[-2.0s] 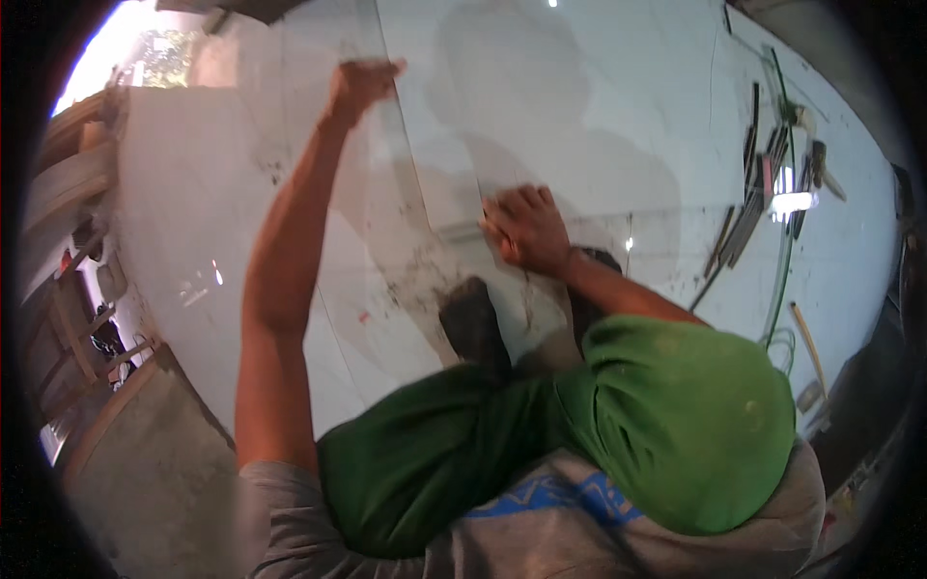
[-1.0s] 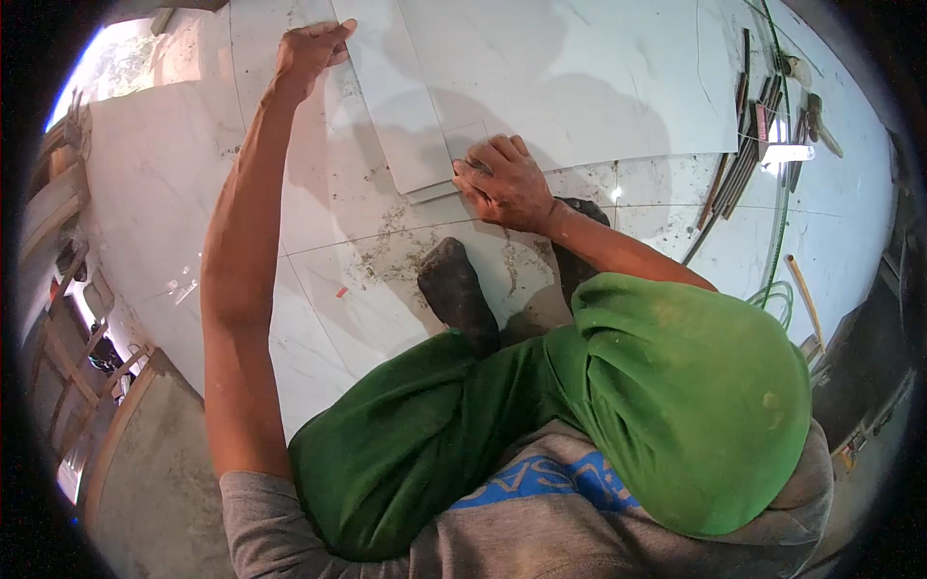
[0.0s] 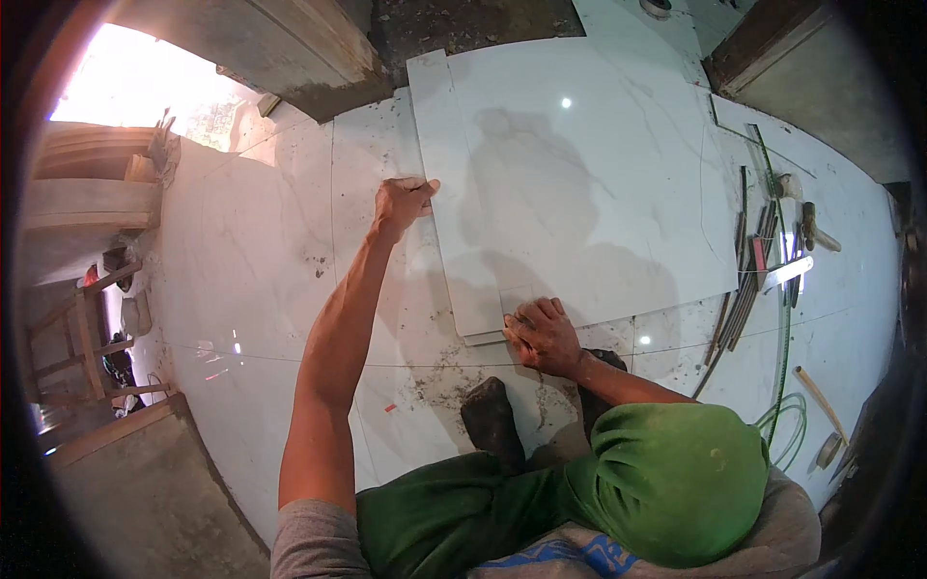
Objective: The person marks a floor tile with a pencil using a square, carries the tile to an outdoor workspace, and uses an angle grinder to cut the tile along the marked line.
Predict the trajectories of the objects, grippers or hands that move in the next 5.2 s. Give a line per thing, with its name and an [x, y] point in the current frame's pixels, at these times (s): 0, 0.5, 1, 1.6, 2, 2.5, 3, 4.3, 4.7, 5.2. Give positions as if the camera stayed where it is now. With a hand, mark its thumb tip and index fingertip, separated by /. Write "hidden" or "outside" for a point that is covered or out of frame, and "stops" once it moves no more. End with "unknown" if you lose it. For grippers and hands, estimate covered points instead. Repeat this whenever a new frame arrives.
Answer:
narrow white tile strip: [455, 193] [456, 192] [463, 225] [470, 230] [462, 214] [477, 199] stops
steel try square with red handle: [779, 274] [779, 274] [779, 274] [779, 274] [779, 274] [779, 274] [779, 274] [779, 274] [781, 289] [839, 317]
small thin marking pencil: [514, 318] [515, 318] [518, 316] [521, 317] hidden hidden hidden hidden hidden [759, 383]
left hand: [437, 183]/[431, 197] [438, 184]/[435, 192] [432, 178]/[427, 177] [429, 172]/[419, 175] [430, 174]/[427, 184] [423, 188]/[413, 148] [437, 206]/[430, 158] [436, 209]/[438, 159] [432, 209]/[433, 159] [444, 203]/[442, 153]
right hand: [516, 335]/[510, 320] [517, 336]/[510, 322] [516, 332]/[511, 319] [515, 335]/[512, 321] [519, 338]/[511, 330] [714, 306]/[718, 302] [767, 290]/[766, 290] [783, 322]/[787, 325] [783, 266]/[782, 278] [869, 258]/[844, 247]

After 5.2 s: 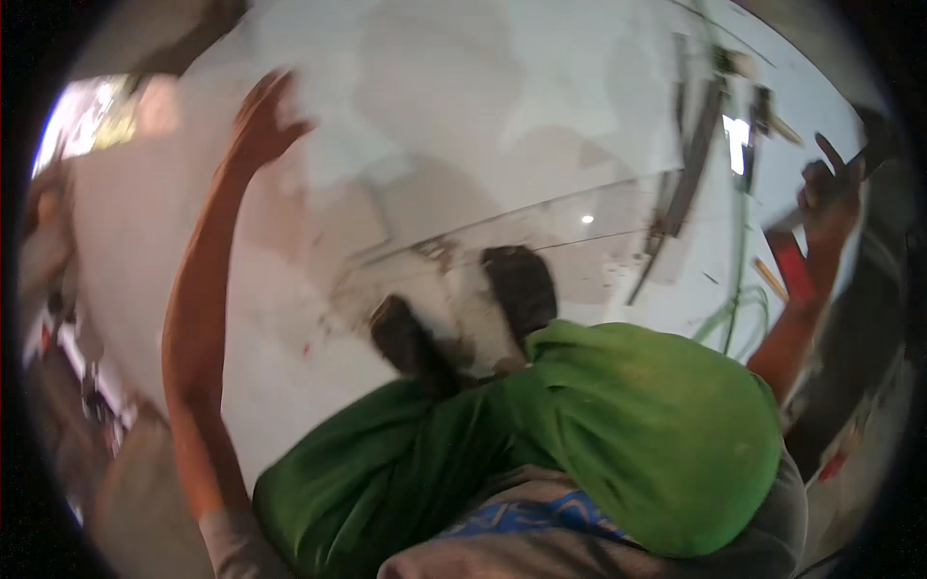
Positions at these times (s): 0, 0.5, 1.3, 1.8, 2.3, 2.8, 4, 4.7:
steel try square with red handle: [808, 214] [561, 244] [519, 223] [516, 231] [506, 150] outside [331, 47] [335, 70]
left hand: [301, 125]/[287, 74] [321, 162]/[293, 89] [333, 162]/[302, 83] [338, 162]/[307, 83] [328, 151]/[301, 71] [340, 164]/[297, 68] [345, 173]/[311, 73] [347, 175]/[311, 73]
right hand: [846, 156]/[812, 134] [561, 170]/[520, 200] [502, 180]/[491, 190] [495, 190]/[489, 207] [464, 56]/[460, 54] outside [293, 29]/[307, 24] [297, 28]/[309, 25]

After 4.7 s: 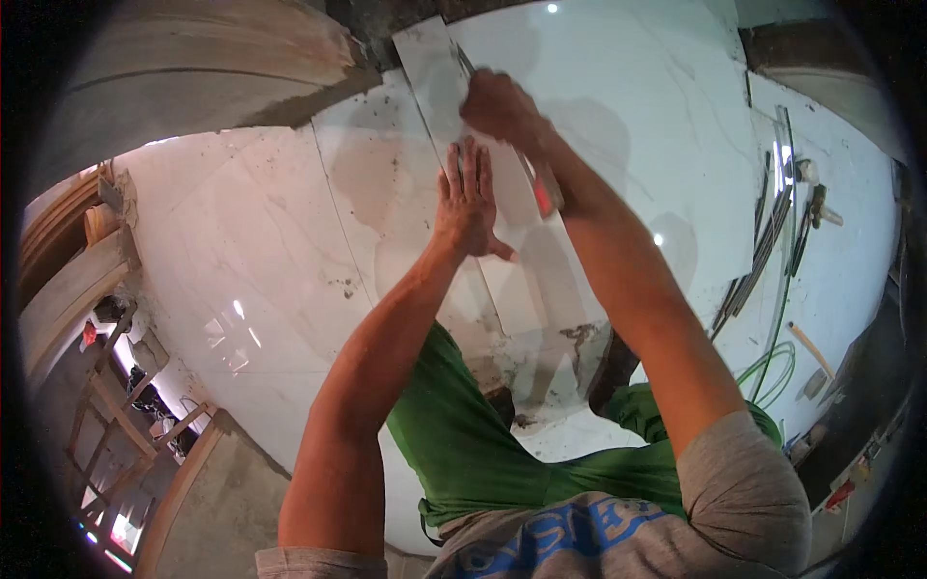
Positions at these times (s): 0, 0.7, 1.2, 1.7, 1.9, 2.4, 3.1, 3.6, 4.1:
steel try square with red handle: [524, 162] [594, 409] [590, 435] [573, 394] [590, 434] [567, 385] [555, 343] [527, 274] [514, 254]
left hand: [517, 255]/[487, 149] [507, 244]/[477, 135] [502, 241]/[477, 144] [506, 244]/[476, 140] [508, 248]/[474, 144] [507, 249]/[475, 140] [501, 244]/[477, 144] [500, 251]/[498, 154] [496, 257]/[479, 158]
right hand: [479, 98]/[484, 94] [550, 322]/[558, 309] [552, 337]/[556, 322] [539, 295]/[544, 286] [547, 329]/[552, 320] [536, 282]/[540, 267] [520, 234]/[524, 218] [489, 168]/[499, 159] [469, 134]/[477, 127]

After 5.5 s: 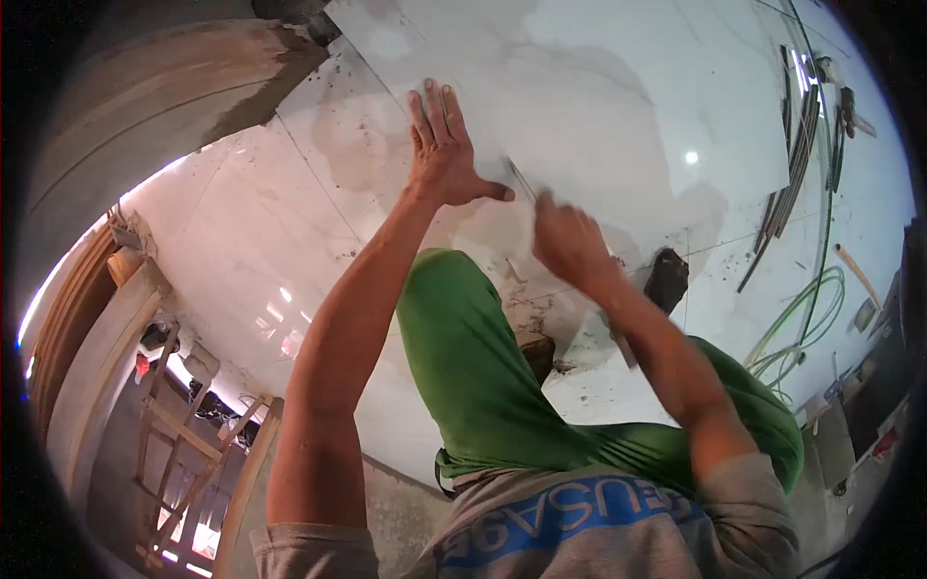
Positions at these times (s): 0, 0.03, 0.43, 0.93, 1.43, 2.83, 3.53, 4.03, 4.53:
narrow white tile strip: [452, 152] [452, 152] [452, 152] [452, 152] [452, 152] [452, 152] [446, 124] [404, 167] [410, 191]
steel try square with red handle: [616, 330] [621, 350] [482, 97] [594, 297] [624, 393] [605, 278] [787, 409] [822, 426] [824, 358]
left hand: [510, 192]/[444, 90] [510, 192]/[444, 90] [514, 198]/[448, 92] [491, 185]/[446, 89] [499, 186]/[438, 86] [504, 194]/[449, 89] [497, 131]/[415, 108] [442, 188]/[377, 172] [453, 232]/[400, 215]
right hand: [543, 227]/[547, 209] [545, 228]/[549, 211] [409, 31]/[415, 24] [507, 174]/[508, 160] [572, 287]/[575, 267] [514, 176]/[518, 157] [802, 323]/[805, 309] [864, 375]/[856, 361] [860, 316]/[861, 307]

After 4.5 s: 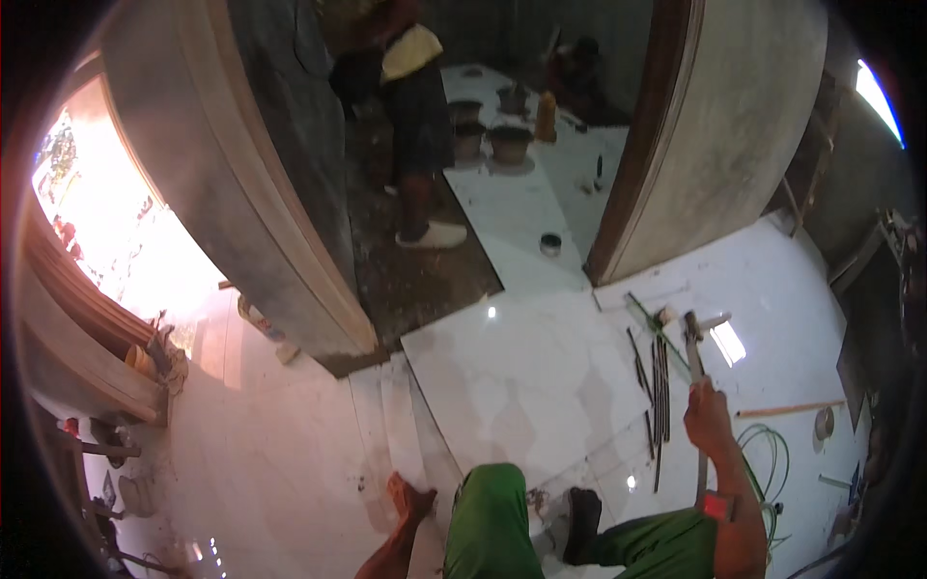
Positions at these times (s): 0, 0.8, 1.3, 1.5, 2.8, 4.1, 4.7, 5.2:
narrow white tile strip: [406, 463] [421, 463] [449, 430] [514, 402] hidden hidden hidden hidden
steel try square with red handle: [702, 434] [705, 402] [755, 357] [724, 428] [693, 457] [665, 451] stops
left hand: [433, 489]/[399, 470] [439, 495]/[405, 468] [460, 457]/[440, 422] [510, 436]/[501, 398] [644, 301]/[643, 275] [469, 403]/[455, 397] [495, 381]/[502, 384] [462, 380]/[469, 395]
right hand: [698, 392]/[699, 389] [719, 332]/[714, 341] [761, 306]/[754, 322] [732, 386]/[725, 397] [697, 442]/[690, 455] [635, 451]/[638, 453] [580, 528]/[588, 531] [510, 499]/[490, 480]

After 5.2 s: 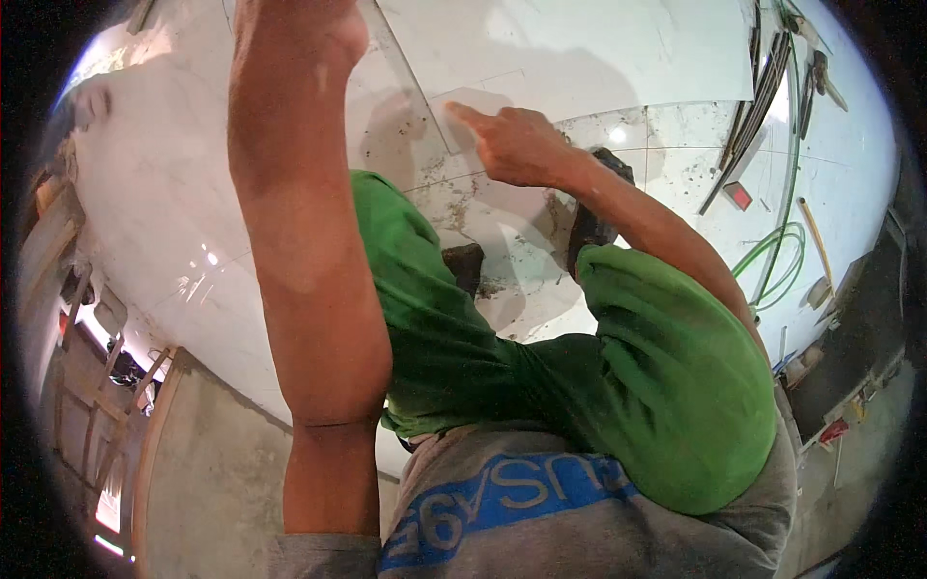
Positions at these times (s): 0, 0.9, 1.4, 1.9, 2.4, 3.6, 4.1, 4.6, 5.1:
large white marble-look tile: [558, 36] [558, 36] [558, 36] [558, 36] [598, 1] [571, 26] outside [564, 11] [530, 29]
right hand: [492, 141]/[459, 101] [572, 178]/[555, 164] [706, 104]/[701, 100] [727, 74]/[739, 73] [723, 72]/[732, 75] [731, 94]/[734, 122] [712, 99]/[714, 118] [716, 96]/[715, 119] [720, 96]/[717, 111]

